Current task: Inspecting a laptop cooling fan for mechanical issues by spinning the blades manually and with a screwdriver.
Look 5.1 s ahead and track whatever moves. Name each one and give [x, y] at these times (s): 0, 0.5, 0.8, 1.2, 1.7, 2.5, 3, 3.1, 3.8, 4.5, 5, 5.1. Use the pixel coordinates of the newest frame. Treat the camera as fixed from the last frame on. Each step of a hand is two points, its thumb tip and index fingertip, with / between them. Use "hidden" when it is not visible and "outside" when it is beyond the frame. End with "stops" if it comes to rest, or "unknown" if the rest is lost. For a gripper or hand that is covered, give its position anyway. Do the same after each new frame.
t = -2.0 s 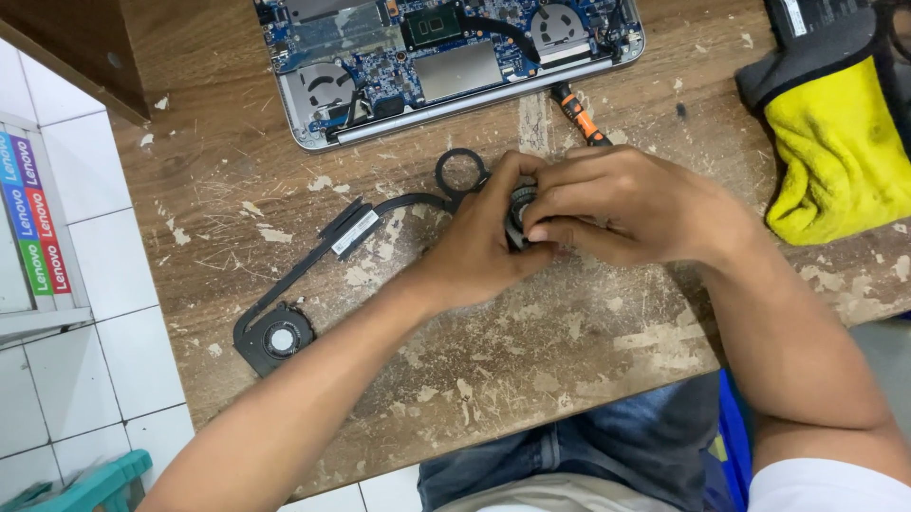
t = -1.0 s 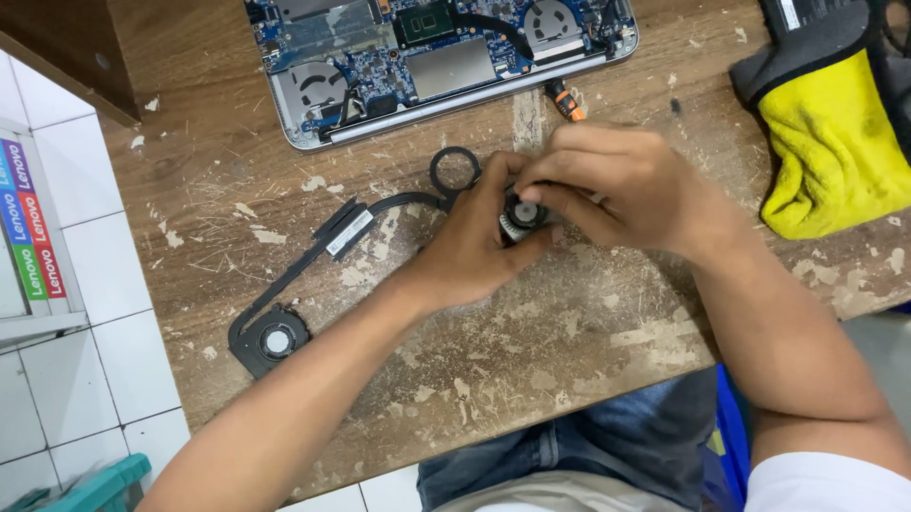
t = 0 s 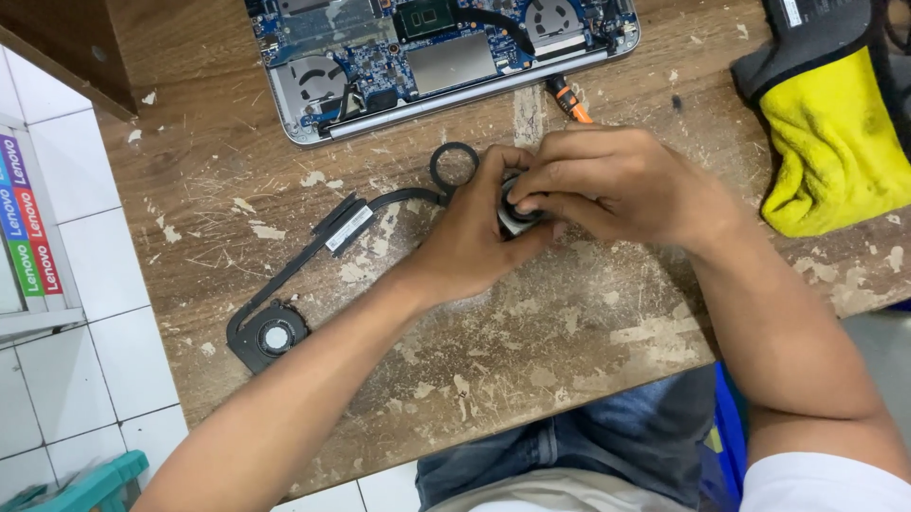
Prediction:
small black laptop fan with exposed blades: [522, 206] [523, 209] [523, 206] [524, 206] [521, 205] [525, 202] [528, 208] [535, 203] [532, 189] [534, 188] [536, 189] [539, 195]
left hand: [569, 231]/[546, 180] [565, 234]/[548, 179] [567, 229]/[547, 180] [567, 231]/[546, 178] [564, 227]/[543, 181] [570, 235]/[549, 169] [560, 239]/[552, 175] [547, 243]/[553, 158] [562, 232]/[554, 156] [554, 231]/[548, 154] [554, 231]/[553, 151] [562, 237]/[551, 153]
right hand: [529, 209]/[516, 198] [525, 210]/[517, 202] [526, 187]/[518, 180] [543, 201]/[534, 196] [529, 186]/[517, 184] [551, 203]/[543, 196] [522, 210]/[511, 200] [525, 194]/[518, 186] [543, 208]/[530, 198] [571, 208]/[553, 203] [556, 215]/[534, 203] [539, 214]/[522, 203]

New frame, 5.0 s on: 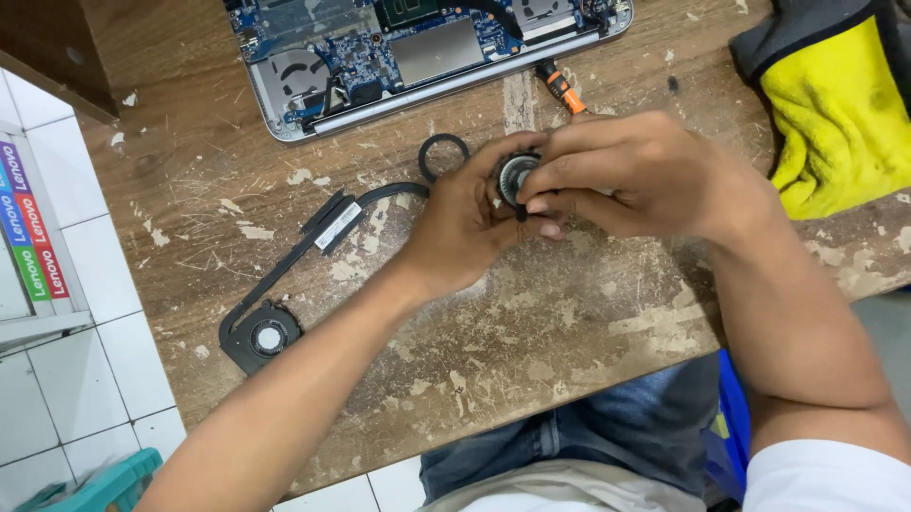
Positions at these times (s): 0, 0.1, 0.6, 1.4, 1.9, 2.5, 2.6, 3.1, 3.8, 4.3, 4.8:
small black laptop fan with exposed blades: [527, 181] [530, 187] [529, 182] [531, 187] [528, 180] [524, 176] [524, 177] [514, 166] [524, 176] [514, 166] [523, 179]
left hand: [547, 223]/[545, 140] [556, 229]/[543, 142] [558, 229]/[550, 143] [563, 228]/[543, 145] [559, 227]/[543, 140] [554, 224]/[541, 140] [552, 224]/[538, 138] [551, 207]/[529, 126] [556, 220]/[538, 134] [553, 210]/[533, 124] [556, 218]/[542, 136]
right hand: [546, 207]/[524, 196] [529, 207]/[512, 195] [556, 172]/[546, 168] [524, 173]/[515, 171] [537, 145]/[539, 144] [530, 202]/[517, 195] [516, 199]/[502, 191] [543, 184]/[548, 175] [518, 152]/[513, 147] [537, 180]/[536, 179] [516, 161]/[514, 158]

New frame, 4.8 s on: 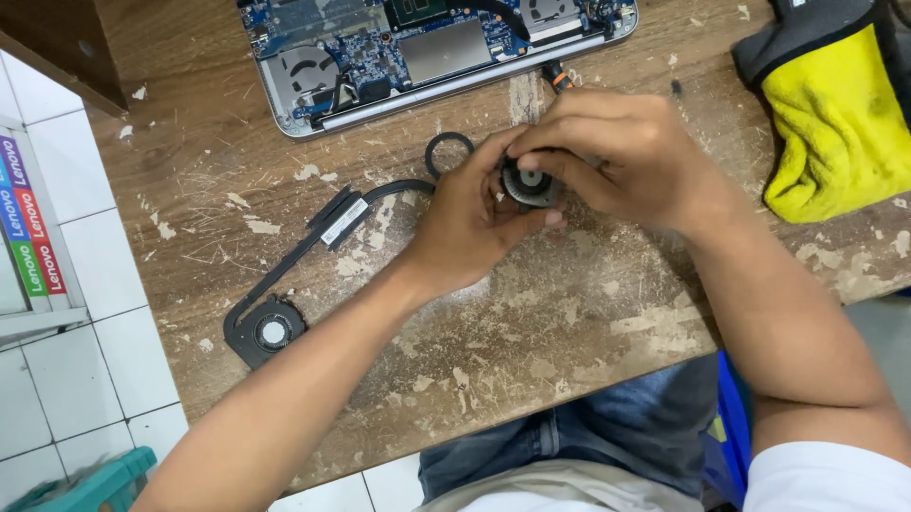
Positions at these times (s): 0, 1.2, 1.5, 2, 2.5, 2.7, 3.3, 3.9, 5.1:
left hand: [561, 217]/[548, 136] [561, 218]/[548, 137] [560, 218]/[552, 137] [558, 221]/[552, 143] [558, 223]/[549, 144] [562, 226]/[550, 141] [565, 211]/[554, 127] [566, 208]/[551, 124] [550, 209]/[546, 118]
right hand: [523, 160]/[521, 157] [540, 151]/[541, 149] [542, 195]/[536, 187] [539, 173]/[538, 167] [544, 151]/[545, 149] [550, 160]/[551, 157] [542, 158]/[545, 145] [557, 148]/[549, 136] [552, 152]/[540, 153]

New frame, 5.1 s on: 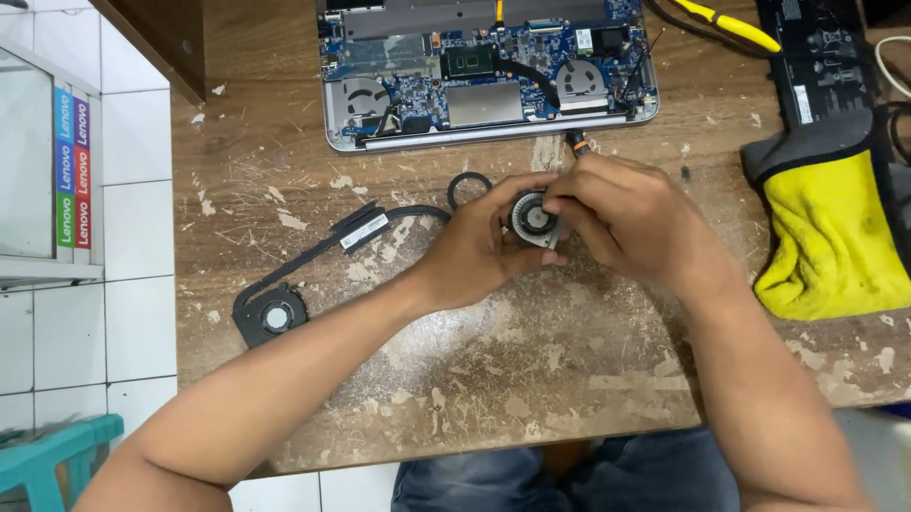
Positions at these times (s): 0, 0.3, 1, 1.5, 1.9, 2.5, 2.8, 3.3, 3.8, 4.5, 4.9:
right hand: [556, 207]/[546, 206] [552, 215]/[548, 214] [556, 220]/[546, 220] [542, 234]/[528, 229] [537, 229]/[530, 223] [532, 226]/[526, 224] [555, 205]/[547, 200] [552, 202]/[545, 201] [535, 208]/[532, 202] [551, 192]/[549, 193] [543, 195]/[536, 193]

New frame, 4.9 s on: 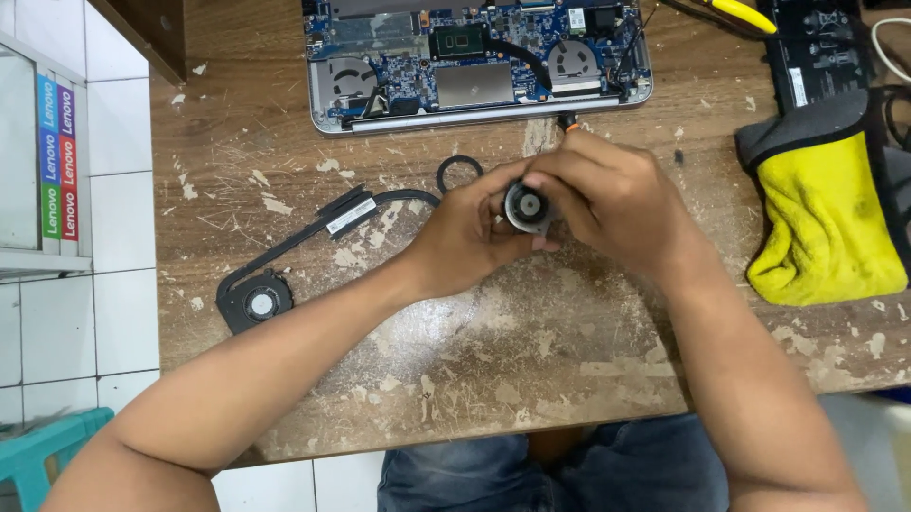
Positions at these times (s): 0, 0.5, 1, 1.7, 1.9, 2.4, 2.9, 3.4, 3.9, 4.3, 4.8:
left hand: [538, 245]/[549, 166] [538, 245]/[548, 164] [537, 247]/[550, 168] [536, 243]/[548, 164] [535, 245]/[547, 161] [540, 246]/[548, 162] [529, 235]/[536, 154] stops
right hand: [534, 179]/[527, 177] [525, 183]/[519, 182] [523, 192]/[518, 191] [537, 176]/[535, 172] [554, 164]/[550, 161] [540, 174]/[538, 175] [529, 205]/[528, 208] [522, 215]/[518, 218] [536, 167]/[532, 169] [528, 171]/[526, 174] [535, 193]/[530, 203]

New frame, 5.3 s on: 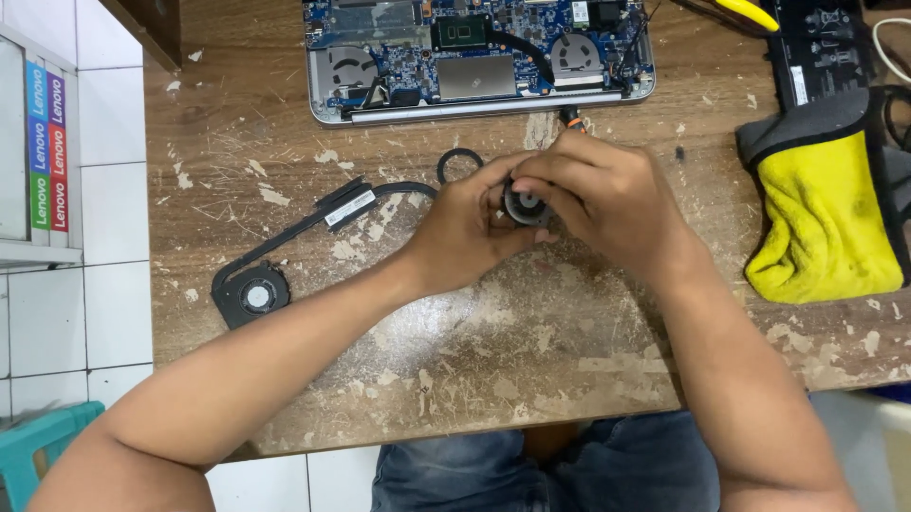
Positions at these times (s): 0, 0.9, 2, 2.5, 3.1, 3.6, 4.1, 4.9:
right hand: [520, 181]/[520, 174] [531, 170]/[531, 172] [535, 171]/[533, 176] [514, 194]/[513, 190] [519, 191]/[513, 186] [514, 198]/[514, 198] [522, 198]/[522, 203] [524, 173]/[521, 174]

